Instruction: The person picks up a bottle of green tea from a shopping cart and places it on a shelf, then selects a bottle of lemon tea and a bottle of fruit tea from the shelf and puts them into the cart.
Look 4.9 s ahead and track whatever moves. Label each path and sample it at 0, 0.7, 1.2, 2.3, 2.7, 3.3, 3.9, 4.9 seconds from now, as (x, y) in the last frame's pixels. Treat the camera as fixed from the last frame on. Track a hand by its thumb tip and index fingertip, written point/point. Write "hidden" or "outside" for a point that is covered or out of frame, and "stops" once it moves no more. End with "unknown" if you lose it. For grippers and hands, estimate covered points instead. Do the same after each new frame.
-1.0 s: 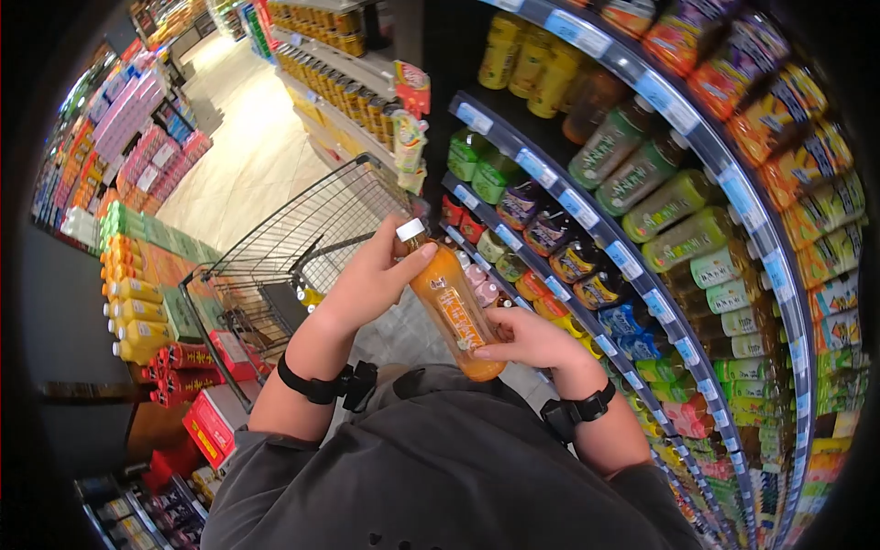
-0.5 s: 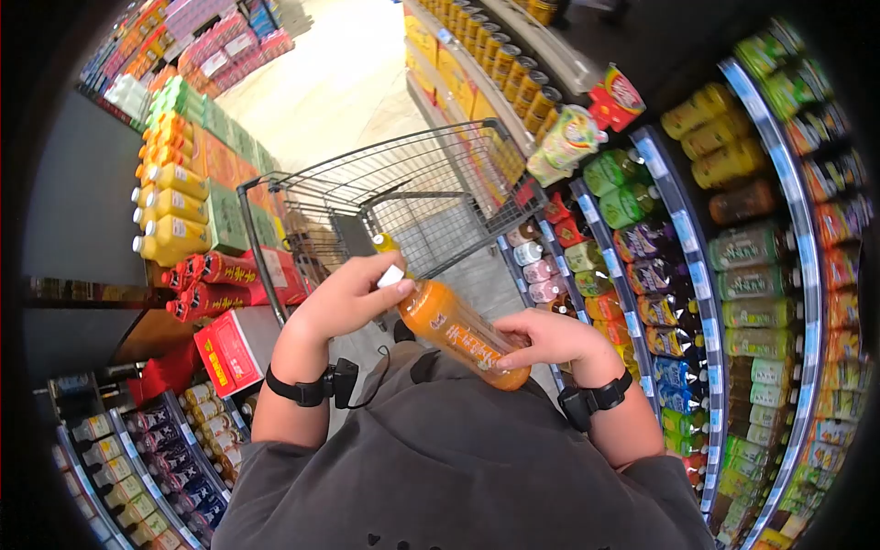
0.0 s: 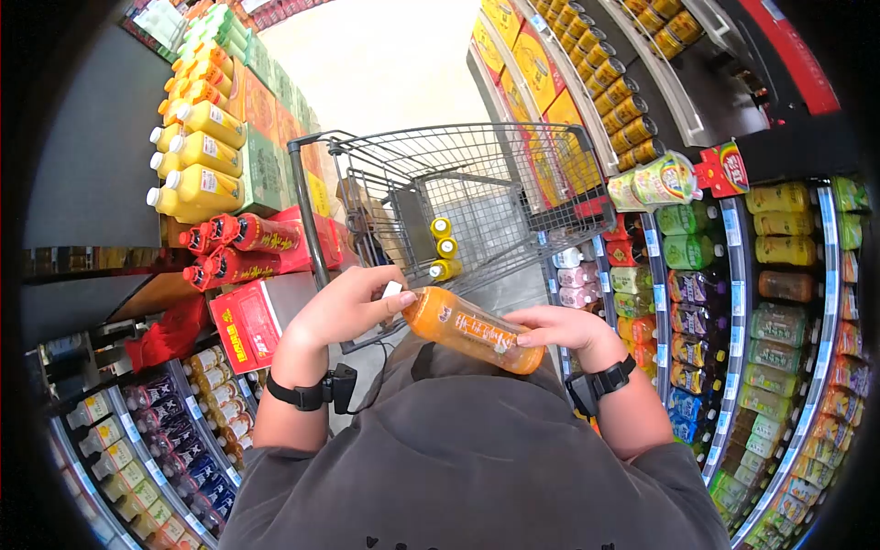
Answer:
orange tea bottle with white cap: (470, 329) (433, 210) (434, 200) (434, 210) stops
yellow drink bottle with white cap: (444, 271) (444, 271) (444, 271) (444, 271) (446, 269) (452, 269) (451, 241) (669, 392)
left hand: (413, 296)/(402, 301) (412, 184)/(409, 181) (436, 187)/(427, 185) (427, 230)/(420, 231) (448, 263)/(436, 266) (455, 269)/(445, 274) (434, 236)/(432, 220) (701, 334)/(709, 313)
right hand: (514, 342)/(496, 337) (469, 198)/(456, 202) (451, 205)/(445, 202) (466, 242)/(464, 245) (457, 262)/(450, 263) (459, 263)/(454, 265) (470, 229)/(469, 246) (623, 441)/(606, 413)

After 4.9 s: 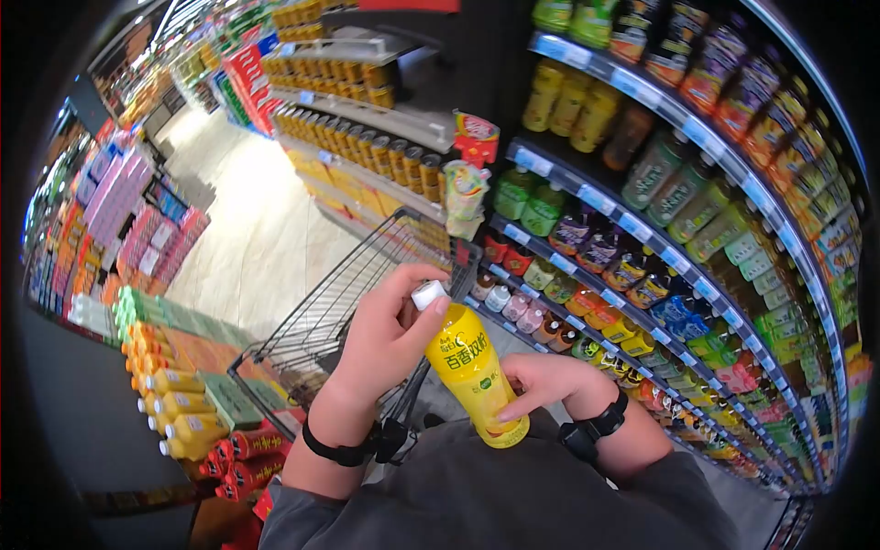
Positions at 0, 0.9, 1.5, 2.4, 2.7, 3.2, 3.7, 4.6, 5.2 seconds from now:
yellow drink bottle with white cap: (472, 366) (652, 209) (595, 129) (555, 106) (550, 106) (541, 102) (538, 101) stops
left hand: (439, 308)/(439, 285) (632, 255)/(618, 227) (571, 148)/(575, 124) (548, 133)/(534, 117) (544, 143)/(529, 122) (540, 153)/(516, 124) (539, 155)/(514, 125) (542, 163)/(523, 126) (462, 277)/(458, 292)
right hand: (498, 425)/(475, 413) (626, 257)/(624, 228) (576, 153)/(580, 124) (548, 145)/(555, 138) (542, 149)/(551, 137) (532, 142)/(544, 131) (528, 139)/(540, 132) (556, 147)/(561, 136) (614, 281)/(615, 287)

